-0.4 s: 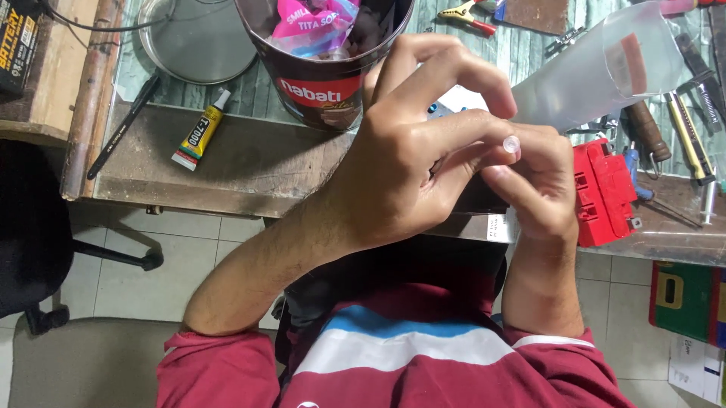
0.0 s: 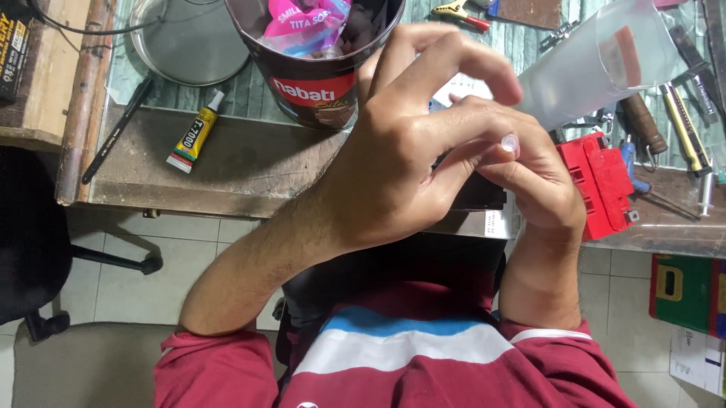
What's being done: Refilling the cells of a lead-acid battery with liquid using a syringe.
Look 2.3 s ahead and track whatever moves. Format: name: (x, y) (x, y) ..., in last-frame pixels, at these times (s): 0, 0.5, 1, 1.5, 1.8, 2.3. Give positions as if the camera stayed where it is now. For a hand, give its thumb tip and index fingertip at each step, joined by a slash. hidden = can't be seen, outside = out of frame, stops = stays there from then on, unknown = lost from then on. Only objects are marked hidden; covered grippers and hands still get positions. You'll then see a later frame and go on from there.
small clear plastic syringe: (508, 146) (516, 135) (524, 122) (530, 128) (521, 127) (525, 131)
left hand: (501, 124)/(509, 136) (515, 97)/(512, 129) (513, 90)/(518, 125) (519, 107)/(512, 128) (516, 95)/(520, 123) (517, 116)/(506, 124)
right hand: (483, 161)/(458, 130) (482, 158)/(453, 132) (482, 158)/(461, 140) (479, 157)/(445, 129) (478, 163)/(447, 147) (476, 158)/(445, 130)

